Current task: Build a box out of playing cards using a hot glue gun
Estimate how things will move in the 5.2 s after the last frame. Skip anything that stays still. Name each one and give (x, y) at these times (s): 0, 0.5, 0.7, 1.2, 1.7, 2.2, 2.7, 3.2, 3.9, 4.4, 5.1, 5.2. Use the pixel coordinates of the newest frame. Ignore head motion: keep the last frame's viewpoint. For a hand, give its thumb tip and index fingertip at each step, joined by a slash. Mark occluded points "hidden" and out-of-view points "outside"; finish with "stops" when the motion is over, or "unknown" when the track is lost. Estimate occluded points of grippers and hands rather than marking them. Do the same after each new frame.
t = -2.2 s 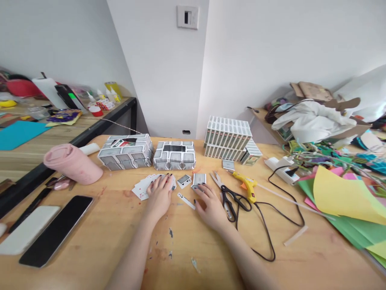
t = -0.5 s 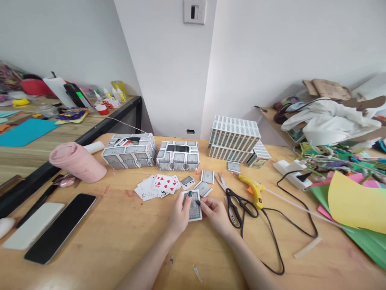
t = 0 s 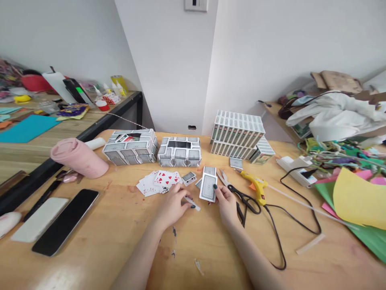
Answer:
grey-backed red-suit playing card: (208, 188) (209, 187) (209, 186) (209, 188) (211, 186) (211, 186) (210, 186) (209, 187) (207, 188) (207, 186) (204, 182) (203, 179)
seven of hearts playing card: (167, 179) (167, 179) (167, 179) (167, 179) (167, 179) (167, 179) (167, 179) (167, 179) (169, 181) (167, 179) (199, 176) (198, 179)
narrow white card strip: (192, 203) (192, 193) (190, 188) hidden hidden hidden hidden hidden hidden hidden hidden hidden
small pale card scrap: (199, 267) (199, 267) (199, 267) (199, 267) (191, 232) (186, 207) (178, 171) (171, 141) hidden hidden hidden hidden
left hand: (190, 204)/(192, 199) (187, 192)/(188, 195) (185, 188)/(188, 189) (181, 138)/(183, 141) (212, 283)/(223, 258) (188, 196)/(185, 199) (185, 190)/(183, 196) (169, 147)/(171, 142) (173, 186)/(172, 181) (168, 182)/(173, 181) (198, 193)/(205, 184) (193, 189)/(199, 183)
right hand: (215, 186)/(213, 191) (215, 186)/(214, 191) (216, 186)/(214, 191) (216, 186)/(214, 191) (218, 186)/(217, 190) (218, 185)/(216, 189) (217, 185)/(216, 190) (216, 185)/(215, 190) (214, 186)/(212, 190) (212, 186)/(212, 187) (205, 182)/(203, 180) (203, 183)/(202, 180)

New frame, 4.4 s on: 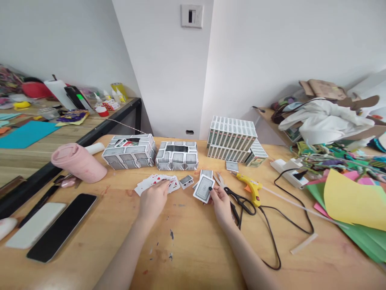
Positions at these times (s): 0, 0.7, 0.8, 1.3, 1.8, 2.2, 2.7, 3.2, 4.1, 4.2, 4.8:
grey-backed red-suit playing card: (204, 188) (201, 185) (200, 182) (197, 185) (204, 184) (203, 184) (202, 183) (199, 181) (198, 186) (199, 186) (203, 182)
seven of hearts playing card: (165, 183) (196, 179) (195, 181) (185, 181) (186, 183) (186, 183) (191, 183) (195, 185) (195, 187) (196, 187) (196, 184)
left hand: (166, 186)/(171, 184) (195, 195)/(201, 187) (191, 192)/(196, 185) (184, 185)/(183, 189) (184, 183)/(186, 186) (186, 185)/(187, 192) (186, 183)/(188, 186) (190, 184)/(189, 194) (191, 181)/(189, 184) (191, 181)/(189, 185) (193, 186)/(190, 184)
right hand: (209, 188)/(209, 189) (202, 185)/(200, 183) (200, 186)/(199, 183) (200, 184)/(201, 187) (216, 178)/(208, 181) (202, 185)/(202, 177) (197, 183)/(194, 182) (201, 181)/(197, 182) (200, 184)/(199, 185) (200, 184)/(199, 184) (203, 184)/(203, 184)

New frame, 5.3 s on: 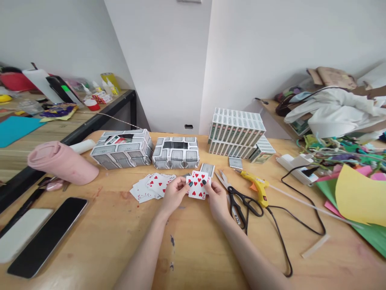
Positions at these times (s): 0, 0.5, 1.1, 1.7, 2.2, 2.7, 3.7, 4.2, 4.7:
left hand: (191, 185)/(190, 185) (192, 184)/(191, 183) (192, 184)/(192, 180) (190, 184)/(194, 177) (190, 185)/(195, 179) (190, 185)/(194, 180) (190, 186)/(194, 184) (188, 185)/(192, 183) (193, 189)/(196, 184)
right hand: (204, 183)/(201, 181) (202, 185)/(199, 181) (202, 184)/(198, 182) (202, 184)/(197, 184) (201, 185)/(198, 184) (201, 185)/(197, 183) (200, 186)/(198, 185) (201, 186)/(199, 187) (201, 187)/(199, 189)

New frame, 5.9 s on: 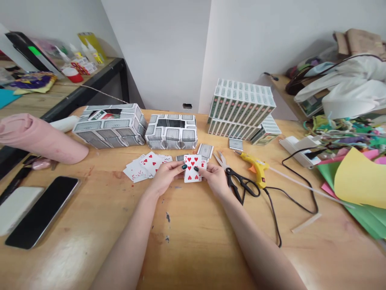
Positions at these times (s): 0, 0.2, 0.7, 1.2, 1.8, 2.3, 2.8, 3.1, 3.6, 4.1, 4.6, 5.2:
seven of hearts playing card: (192, 168) (191, 170) (191, 170) (191, 171) (191, 171) (194, 165) (194, 165) (193, 166) (192, 163) (200, 163) (200, 169) (194, 162)
left hand: (189, 167)/(189, 166) (187, 167)/(188, 166) (185, 165)/(182, 171) (185, 164)/(184, 169) (185, 162)/(181, 179) (192, 167)/(186, 177) (186, 161)/(187, 175) (190, 164)/(186, 172) (185, 165)/(185, 169) (195, 174)/(195, 179) (197, 177)/(197, 182) (189, 172)/(188, 177)
right hand: (196, 169)/(197, 172) (195, 171)/(197, 173) (194, 172)/(196, 174) (195, 171)/(195, 173) (193, 172)/(193, 172) (198, 167)/(196, 165) (198, 166)/(197, 166) (197, 167)/(195, 167) (199, 166)/(193, 165) (202, 169)/(201, 160) (204, 167)/(201, 163) (200, 169)/(196, 166)

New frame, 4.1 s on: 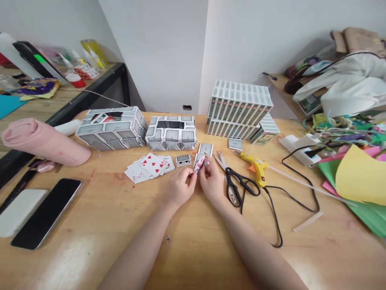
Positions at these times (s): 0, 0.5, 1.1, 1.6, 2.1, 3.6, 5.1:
grey-backed red-suit playing card: (202, 164) (201, 169) (195, 163) (196, 165) (194, 167) (185, 175) (193, 168)
seven of hearts playing card: (200, 164) (199, 169) (193, 163) (193, 164) (191, 167) (183, 175) (191, 168)
left hand: (195, 174)/(195, 179) (196, 177)/(197, 182) (188, 172)/(188, 177) (189, 168)/(187, 174) (188, 168)/(185, 176) (191, 168)/(192, 167) (186, 166)/(185, 156)
right hand: (201, 169)/(201, 160) (204, 167)/(200, 163) (199, 169)/(196, 167) (203, 165)/(198, 164) (200, 165)/(192, 170) (189, 175)/(190, 183) (198, 165)/(199, 154)

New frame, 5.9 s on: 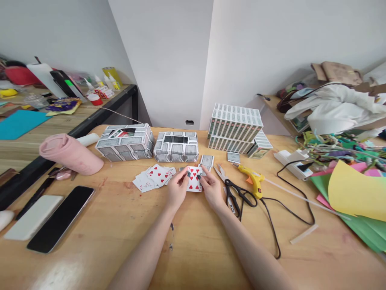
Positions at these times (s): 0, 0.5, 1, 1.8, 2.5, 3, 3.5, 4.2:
grey-backed red-suit playing card: (195, 179) (195, 180) (196, 185) (197, 186) (196, 192) (191, 195) stops
seven of hearts playing card: (194, 179) (193, 180) (194, 185) (194, 186) (193, 192) (188, 194) stops
left hand: (188, 177)/(189, 167) (189, 177)/(189, 170) (189, 178)/(188, 176) (188, 180)/(191, 176) (189, 182)/(193, 184) (185, 181)/(191, 185) (194, 180)/(194, 181) (195, 179)/(189, 189)
right hand: (199, 177)/(200, 166) (198, 178)/(198, 172) (199, 179)/(199, 178) (200, 180)/(199, 177) (199, 177)/(198, 185) (194, 182)/(192, 193) (191, 184)/(189, 191) (191, 186)/(188, 192)

